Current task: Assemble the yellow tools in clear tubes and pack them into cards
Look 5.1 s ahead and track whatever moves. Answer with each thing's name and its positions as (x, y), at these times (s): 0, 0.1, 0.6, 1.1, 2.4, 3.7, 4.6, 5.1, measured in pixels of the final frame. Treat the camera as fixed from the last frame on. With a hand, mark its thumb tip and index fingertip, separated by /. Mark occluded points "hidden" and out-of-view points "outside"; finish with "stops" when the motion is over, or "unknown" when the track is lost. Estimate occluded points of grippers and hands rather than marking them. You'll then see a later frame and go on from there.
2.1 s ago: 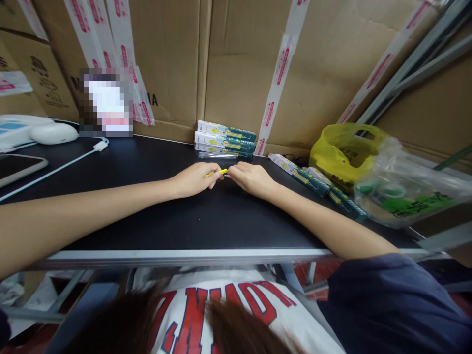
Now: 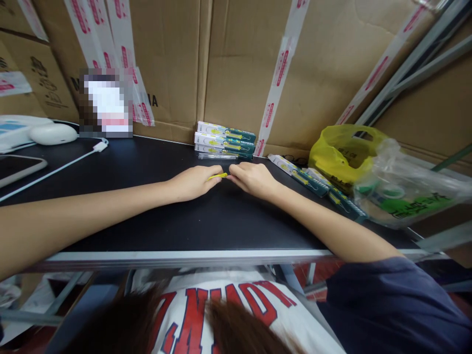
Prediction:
long yellow tool body: (217, 176) (217, 176) (222, 175) (222, 177) (219, 176) (221, 182) (216, 153) (214, 151)
left hand: (222, 179)/(221, 181) (222, 179)/(221, 180) (221, 176)/(219, 182) (219, 178)/(216, 183) (221, 178)/(224, 178) (226, 183)/(222, 185) (218, 149)/(218, 147) (214, 140)/(214, 137)
right hand: (227, 177)/(234, 176) (227, 177)/(234, 176) (227, 177)/(235, 178) (227, 177)/(234, 178) (227, 176)/(231, 178) (226, 185)/(230, 178) (224, 170)/(230, 178) (219, 185)/(223, 190)

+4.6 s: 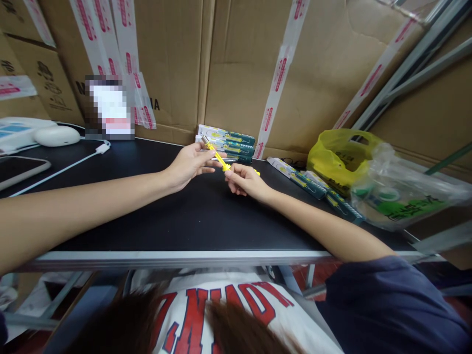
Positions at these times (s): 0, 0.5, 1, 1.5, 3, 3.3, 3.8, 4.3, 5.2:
long yellow tool body: (217, 155) (214, 154) (217, 172) (217, 178) (210, 177) (209, 179) (208, 180) (205, 185) (198, 195)
short yellow tool tip: hidden hidden (251, 177) (251, 174) (234, 165) (235, 166) (235, 168) stops
small metal wire clip: hidden (222, 179) (223, 194) (220, 200) (198, 201) (199, 203) (199, 204) stops
left hand: (218, 152)/(218, 150) (215, 143)/(215, 140) (224, 162)/(222, 157) (225, 169)/(224, 160) (224, 169)/(220, 169) (222, 170)/(217, 169) (221, 170)/(218, 169) (224, 168)/(220, 176) (223, 166)/(219, 176)
right hand: (224, 172)/(230, 180) (219, 187)/(223, 192) (248, 159)/(249, 162) (253, 176)/(253, 172) (234, 168)/(232, 165) (234, 169)/(232, 165) (235, 172)/(233, 168) (234, 172)/(230, 170) (232, 173)/(232, 172)

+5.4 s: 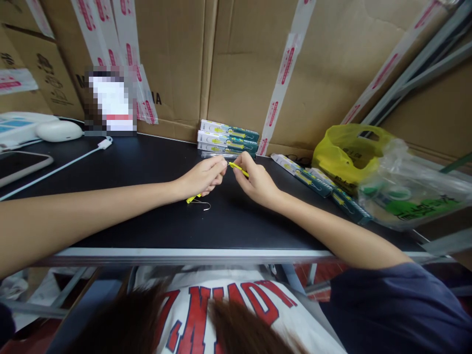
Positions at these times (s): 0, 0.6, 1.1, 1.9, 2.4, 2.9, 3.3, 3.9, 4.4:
long yellow tool body: (201, 192) (200, 192) (198, 194) (197, 194) (199, 193) (199, 194) (198, 194) (184, 204) hidden
left hand: (227, 162)/(223, 173) (224, 169)/(222, 177) (223, 172)/(221, 178) (222, 172)/(220, 179) (223, 169)/(222, 176) (225, 170)/(223, 178) stops

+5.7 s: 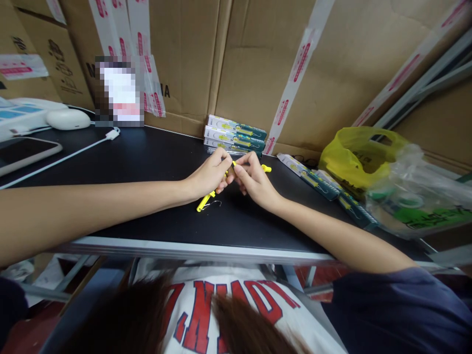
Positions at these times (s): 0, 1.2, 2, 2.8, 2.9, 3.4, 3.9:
long yellow tool body: (211, 193) (212, 189) (218, 188) (218, 182) stops
short yellow tool tip: (235, 165) (239, 170) (247, 166) (242, 156) stops
clear plastic tube: (227, 151) (227, 151) (227, 151) (227, 151) (227, 151) (236, 143) (266, 125)
left hand: (233, 158)/(230, 162) (234, 166)/(231, 167) (240, 170)/(241, 175) (235, 162)/(234, 167) stops
right hand: (235, 165)/(240, 168) (233, 173)/(244, 170) (252, 164)/(249, 166) (248, 162)/(246, 158) (242, 160)/(239, 155) (243, 150)/(240, 147) (266, 144)/(264, 143)

